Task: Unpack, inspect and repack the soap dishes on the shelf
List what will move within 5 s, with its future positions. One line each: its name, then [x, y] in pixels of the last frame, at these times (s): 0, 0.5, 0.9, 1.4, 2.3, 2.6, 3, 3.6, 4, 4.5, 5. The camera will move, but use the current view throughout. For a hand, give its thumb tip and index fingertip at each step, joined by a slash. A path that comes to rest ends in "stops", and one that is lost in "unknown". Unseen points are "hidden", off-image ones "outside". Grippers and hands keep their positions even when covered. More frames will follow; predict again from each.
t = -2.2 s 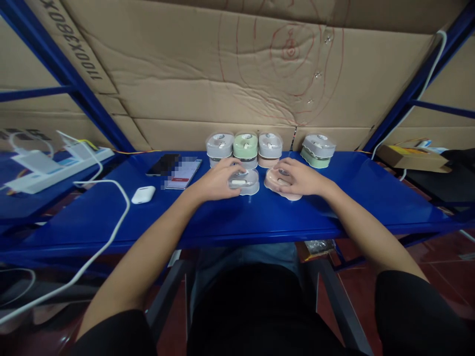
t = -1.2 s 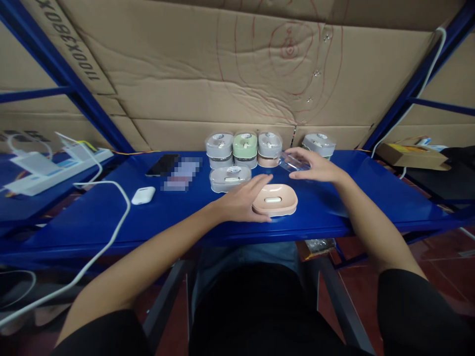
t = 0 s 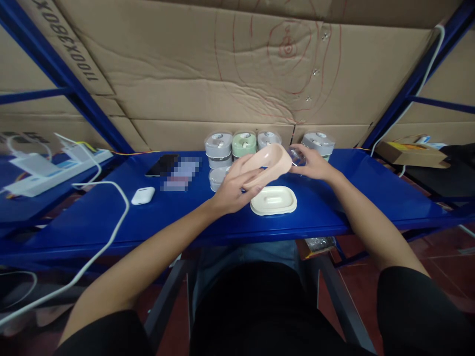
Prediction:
peach soap dish tray: [261, 168] [274, 195] [274, 196] [276, 197] [277, 196] [275, 192] [274, 191] [274, 191] [284, 182] [285, 165] [274, 175]
clear soap dish lid: [295, 156] [292, 156] [291, 156] [290, 158] [282, 173] [273, 186] [272, 186] [272, 187] [284, 176] [286, 158] [273, 168]
cream soap dish base: [273, 201] [273, 201] [273, 201] [273, 201] [278, 208] [280, 206] [279, 205] [280, 205] [282, 193] hidden hidden
gray lidded soap dish: [222, 179] [222, 179] [222, 179] [222, 179] [222, 179] [222, 179] [222, 179] [222, 179] [232, 177] [254, 184] [274, 194]
left hand: [262, 188]/[266, 173] [270, 211]/[275, 197] [270, 211]/[278, 192] [270, 212]/[277, 190] [272, 212]/[262, 168] [273, 209]/[259, 165] [272, 208]/[259, 166] [271, 207]/[262, 168] [241, 166]/[230, 156] [252, 175]/[242, 169] [267, 196]/[257, 169]
right hand: [285, 170]/[287, 148] [284, 168]/[289, 145] [283, 170]/[287, 148] [281, 171]/[286, 149] [282, 190]/[271, 162] [276, 207]/[260, 178] [275, 207]/[258, 178] [275, 209]/[258, 177] [289, 200]/[274, 167] [283, 181]/[280, 147] [271, 189]/[269, 158]

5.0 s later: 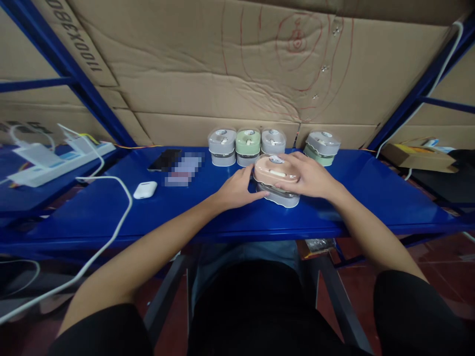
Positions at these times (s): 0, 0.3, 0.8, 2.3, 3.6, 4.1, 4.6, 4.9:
peach soap dish tray: [278, 173] [281, 177] [306, 166] [294, 143] stops
clear soap dish lid: [278, 166] [282, 170] [308, 160] [296, 136] stops
gray lidded soap dish: [278, 193] [279, 193] [301, 180] [292, 160] [297, 158] stops
gray soap dish tray: [273, 141] [273, 141] [273, 141] [273, 141] [260, 164] [263, 180] [266, 188] [266, 185]
clear soap dish lid: [273, 135] [273, 135] [273, 135] [273, 135] [260, 158] [263, 174] [283, 161] [283, 162]
cream soap dish base: hidden hidden hidden hidden [260, 174] [272, 195] [267, 202] [267, 202]
left hand: [270, 194]/[260, 167] [270, 193]/[264, 167] [269, 195]/[266, 171] [268, 196]/[267, 178] [250, 161]/[253, 156] [266, 194]/[256, 161] [262, 203]/[268, 188] [263, 193]/[265, 186]
right hand: [274, 188]/[273, 156] [280, 200]/[285, 162] [299, 184]/[314, 155] [286, 151]/[298, 129] [269, 175]/[266, 151] [261, 191]/[256, 167] [280, 170]/[284, 164] [279, 169]/[285, 167]

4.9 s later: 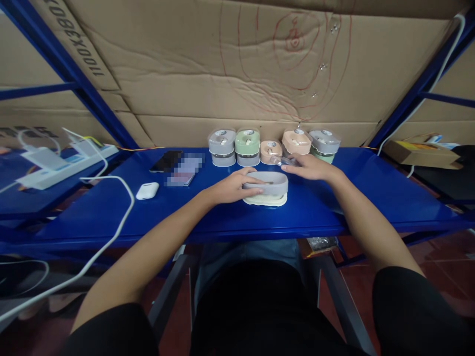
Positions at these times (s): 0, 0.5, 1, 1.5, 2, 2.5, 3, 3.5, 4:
gray soap dish tray: [266, 185] [238, 171] [238, 173] [267, 187] [269, 190] [269, 190] [267, 187] [260, 188] [254, 190]
clear soap dish lid: [283, 161] [284, 169] [284, 171] [286, 171] [286, 170] [284, 162] [265, 182] [259, 182] [253, 184]
left hand: [262, 192]/[265, 186] [238, 179]/[231, 177] [238, 186]/[232, 178] [261, 201]/[261, 188] [261, 206]/[263, 194] [264, 209]/[264, 168] [264, 207]/[258, 164] [251, 205]/[256, 170] [255, 204]/[265, 176]
right hand: [279, 168]/[285, 166] [280, 181]/[285, 168] [282, 185]/[284, 166] [283, 184]/[283, 167] [282, 183]/[283, 167] [280, 177]/[284, 161] [262, 198]/[260, 173] [260, 187]/[255, 172] [262, 172]/[266, 152]

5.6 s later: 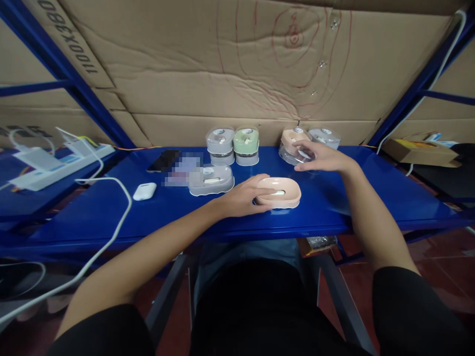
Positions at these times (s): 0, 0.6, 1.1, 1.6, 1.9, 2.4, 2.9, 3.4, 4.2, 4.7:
gray soap dish tray: [211, 180] [211, 180] [211, 180] [211, 180] [211, 180] [211, 180] [211, 180] [211, 180] [224, 180] [259, 187]
clear soap dish lid: [211, 174] [211, 174] [211, 174] [211, 174] [211, 174] [211, 174] [211, 174] [211, 174] [224, 175] [258, 180]
peach soap dish tray: [278, 192] [278, 187] [250, 148] [280, 187] [279, 193] [277, 191] [275, 189] [274, 189] [277, 174] [275, 157]
clear soap dish lid: [297, 154] [294, 155] [296, 147] [305, 138] [298, 142] [283, 169] [272, 184] [271, 184] [278, 168] [277, 151]
cream soap dish base: [280, 206] [280, 206] [280, 206] [280, 206] [280, 206] [279, 204] [282, 203] [282, 202] [276, 187] hidden
left hand: [271, 208]/[279, 194] [270, 200]/[275, 192] [246, 163]/[246, 156] [271, 201]/[273, 191] [269, 209]/[275, 195] [269, 208]/[265, 166] [271, 205]/[263, 165] [269, 201]/[264, 161] [234, 165]/[215, 167] [257, 187]/[242, 163]
right hand: [293, 170]/[288, 147] [289, 171]/[287, 148] [290, 163]/[292, 142] [291, 150]/[303, 127] [287, 155]/[297, 131] [283, 186]/[271, 158] [272, 204]/[261, 175] [272, 203]/[260, 173] [268, 184]/[278, 160] [268, 172]/[277, 140]

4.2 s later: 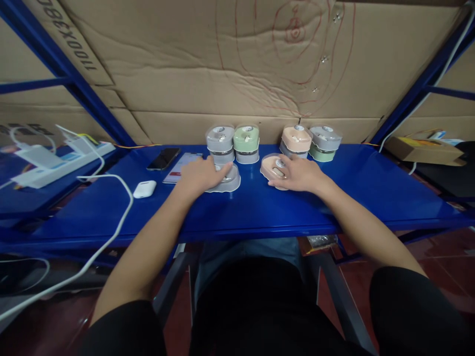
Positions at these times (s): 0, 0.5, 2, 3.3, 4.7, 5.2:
gray soap dish tray: [223, 178] [258, 185] [274, 177] [273, 159] [272, 155] [272, 155]
clear soap dish lid: [223, 173] [257, 178] hidden hidden hidden hidden
peach soap dish tray: [278, 172] [275, 155] [274, 158] [272, 141] stops
clear soap dish lid: [278, 166] [277, 149] [275, 151] [272, 134] stops
green soap dish tray: [246, 138] [246, 138] [246, 138] [246, 138] [249, 140] [248, 158]
clear soap dish lid: [246, 133] [246, 133] [246, 133] [246, 133] [247, 133] [247, 150]
left hand: [234, 163]/[215, 165] [257, 185]/[242, 161] [272, 176]/[261, 150] [268, 163]/[268, 151] [248, 157]/[257, 135] [245, 177]/[255, 155]
right hand: [268, 182]/[278, 159] [268, 170]/[277, 138] [268, 161]/[282, 147] [280, 155]/[283, 137] [271, 167]/[272, 158] [274, 163]/[273, 158]

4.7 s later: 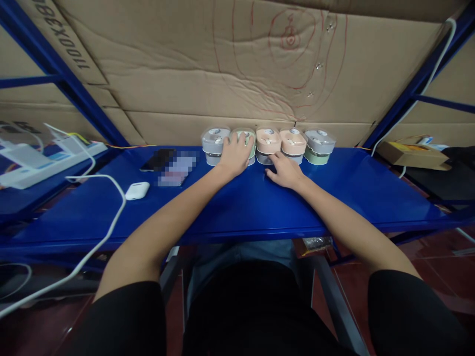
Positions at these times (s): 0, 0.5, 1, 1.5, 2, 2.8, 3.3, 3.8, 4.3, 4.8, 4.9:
green soap dish tray: [244, 142] [243, 161] [254, 183] [256, 186] [254, 185] [245, 167] [232, 169] [227, 170] [255, 184] [258, 187] [258, 188]
clear soap dish lid: [243, 135] [243, 153] [255, 178] [257, 181] [277, 167] [281, 171] stops
left hand: [244, 159]/[253, 138] [241, 179]/[251, 157] [246, 193]/[260, 174] [257, 205]/[255, 167] [250, 203]/[256, 182] [245, 178]/[242, 174] [233, 181]/[226, 176] [230, 183]/[223, 174] [253, 200]/[252, 178] [253, 202]/[257, 182] [254, 203]/[258, 180]
right hand: [267, 169]/[268, 161] [270, 166]/[269, 160] [259, 196]/[254, 167] [256, 204]/[252, 172] [273, 175]/[279, 171] [277, 185]/[282, 170] stops

